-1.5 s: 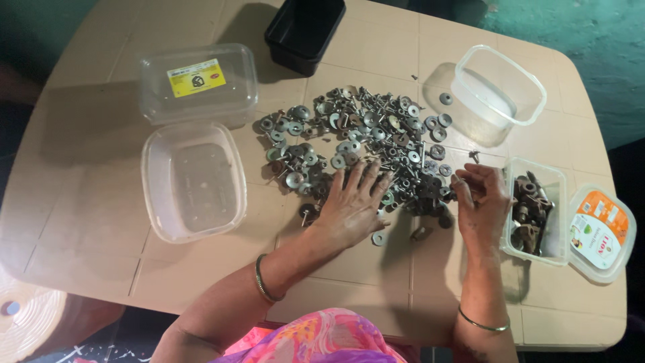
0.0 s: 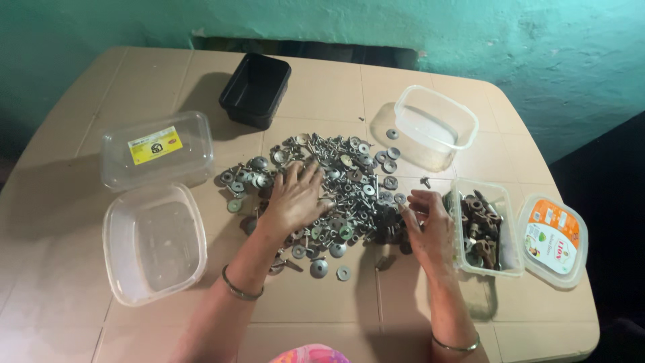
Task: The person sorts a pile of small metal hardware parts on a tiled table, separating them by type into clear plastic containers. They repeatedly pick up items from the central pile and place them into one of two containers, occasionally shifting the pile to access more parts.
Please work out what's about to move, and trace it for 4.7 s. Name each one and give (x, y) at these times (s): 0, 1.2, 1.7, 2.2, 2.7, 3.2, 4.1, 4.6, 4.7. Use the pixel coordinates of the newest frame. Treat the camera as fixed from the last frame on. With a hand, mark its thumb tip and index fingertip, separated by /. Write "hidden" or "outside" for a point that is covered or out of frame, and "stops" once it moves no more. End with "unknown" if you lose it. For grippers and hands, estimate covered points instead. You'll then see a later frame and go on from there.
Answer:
short metal sleeve: (384, 262) (384, 262) (384, 262) (384, 262) (384, 262) (384, 262) (381, 260) (387, 236) (441, 211)
left hand: (329, 202)/(319, 166) (379, 190)/(377, 162) (344, 188)/(328, 154) (390, 249)/(399, 216) (382, 239)/(385, 206) (343, 215)/(335, 183) (277, 285)/(269, 278) (296, 281)/(294, 264) (308, 289)/(309, 275)
right hand: (403, 207)/(416, 193) (408, 208)/(427, 190) (407, 208)/(422, 193) (412, 201)/(425, 188) (404, 200)/(415, 187) (412, 198)/(423, 185) (384, 263)/(390, 257) (391, 231)/(393, 224) (439, 205)/(443, 198)

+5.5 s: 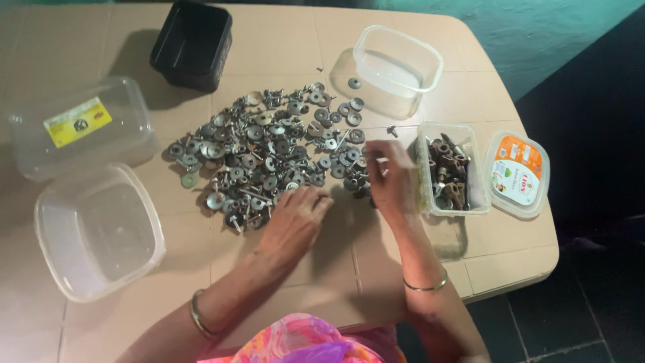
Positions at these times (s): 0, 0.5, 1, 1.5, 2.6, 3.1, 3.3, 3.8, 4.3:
long silver bolt: (342, 140) (342, 135) (415, 130) (473, 148) hidden hidden hidden hidden hidden
left hand: (318, 218)/(329, 201) (329, 229)/(329, 201) (329, 226)/(325, 189) (329, 226)/(323, 192) (313, 213)/(308, 185) (223, 148)/(198, 127) (182, 134)/(168, 128) (163, 130)/(169, 128) (157, 134)/(172, 130)
right hand: (370, 153)/(370, 143) (353, 142)/(347, 134) (409, 126)/(411, 120) (465, 134)/(470, 134) (389, 138)/(398, 128) (326, 157)/(335, 137) (288, 177)/(297, 145) (264, 193)/(264, 153) (336, 147)/(349, 121)

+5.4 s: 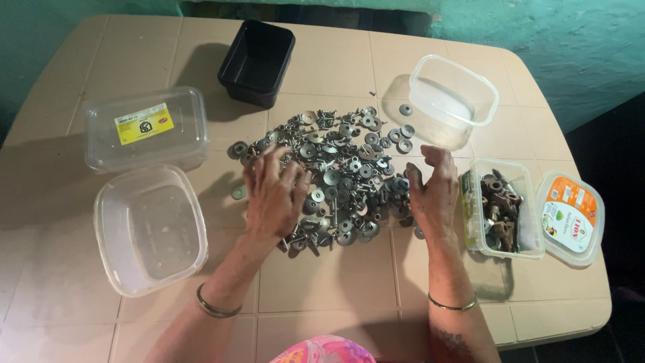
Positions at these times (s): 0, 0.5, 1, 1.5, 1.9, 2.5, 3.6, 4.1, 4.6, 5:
left hand: (307, 175)/(299, 175) (255, 149)/(254, 142) (254, 149)/(259, 144) (263, 157)/(265, 145) (262, 151)/(262, 147) (276, 156)/(277, 157) (254, 149)/(241, 141) (263, 170)/(264, 157) (235, 150)/(240, 132) (228, 141)/(235, 129)
right hand: (411, 168)/(425, 149) (332, 203)/(345, 205) (331, 208)/(344, 209) (478, 161)/(481, 163) (524, 171)/(546, 168) (309, 226)/(308, 213) (401, 171)/(421, 156) (339, 217)/(346, 192) (382, 169)/(394, 162) (447, 148)/(445, 155)

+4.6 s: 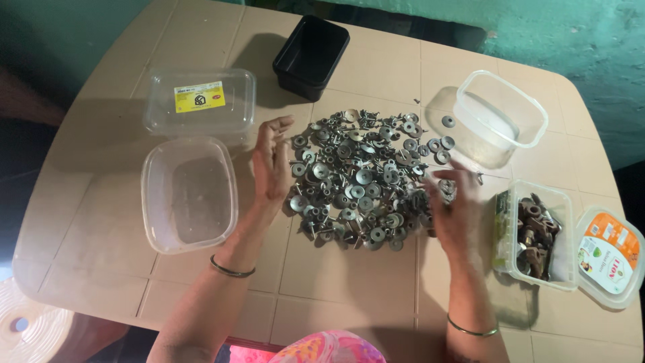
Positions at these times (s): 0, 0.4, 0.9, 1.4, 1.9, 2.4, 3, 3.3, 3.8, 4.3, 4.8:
pile of metal washers and screws: (363, 178) (368, 177) (366, 175) (371, 184) (367, 181) (361, 184) (359, 192) (364, 198) (369, 197) (378, 192) (359, 175)
left hand: (283, 139)/(290, 123) (277, 129)/(285, 119) (311, 133)/(299, 112) (364, 168)/(363, 144) (357, 129)/(340, 100) (375, 121)/(360, 88) (364, 125)/(373, 124) (314, 148)/(344, 138) (333, 192)/(296, 154) (366, 160)/(349, 133) (401, 271)/(413, 227)
right hand: (424, 181)/(437, 175) (495, 170)/(490, 177) (467, 172)/(469, 168) (415, 168)/(410, 153) (461, 134)/(470, 127) (409, 105)/(418, 89) (383, 139)/(376, 132) (417, 161)/(399, 152) (468, 185)/(458, 172) (416, 175)/(412, 153) (462, 246)/(488, 227)

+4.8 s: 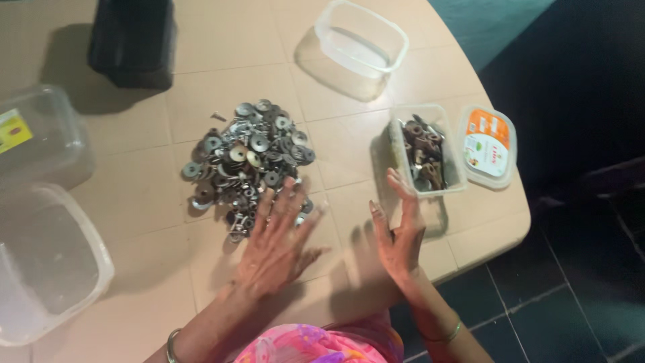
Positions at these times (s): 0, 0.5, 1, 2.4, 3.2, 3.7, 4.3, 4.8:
pile of metal washers and screws: (252, 166) (264, 167) (275, 177) stops
handful of metal washers: hidden hidden hidden hidden hidden (336, 133) (324, 142) (317, 159)
left hand: (327, 248)/(324, 202) (297, 224)/(324, 201) outside (281, 152)/(275, 135) (260, 134)/(253, 127) (268, 173)/(270, 159) (274, 171)/(267, 150) (270, 168)/(263, 150)
right hand: (374, 203)/(391, 177) (384, 212)/(398, 190) (351, 187)/(359, 164) (321, 124)/(325, 120) (312, 129)/(314, 124) (342, 119)/(335, 118) (331, 126)/(323, 122) (304, 156)/(295, 144)

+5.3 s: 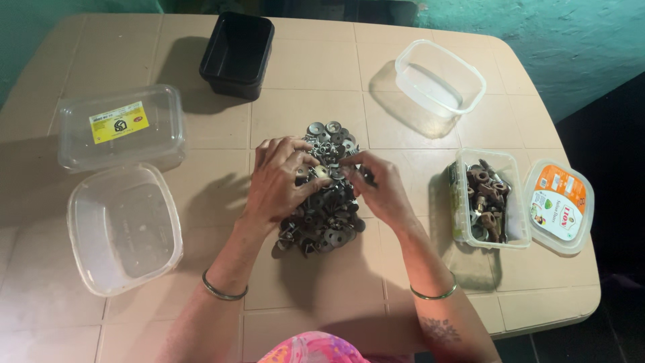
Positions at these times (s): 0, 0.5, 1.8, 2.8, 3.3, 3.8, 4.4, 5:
handful of metal washers: (366, 175) (370, 166) (399, 161) (363, 171) (400, 167) (389, 175) (422, 163) (412, 160)
single grey metal washer: hidden hidden hidden hidden hidden (375, 158) (402, 147) (393, 132)
left hand: (326, 184)/(314, 167) (312, 162)/(300, 147) (312, 157)/(310, 153) (310, 161)/(309, 155) (311, 162)/(309, 158) (320, 168)/(318, 161) (313, 161)/(311, 157) (311, 160)/(310, 156)
right hand: (344, 171)/(343, 165) (373, 150)/(371, 159) (402, 141)/(397, 143) (360, 176)/(357, 169) (399, 146)/(389, 146) (388, 156)/(375, 145) (422, 142)/(418, 139) (401, 155)/(396, 139)

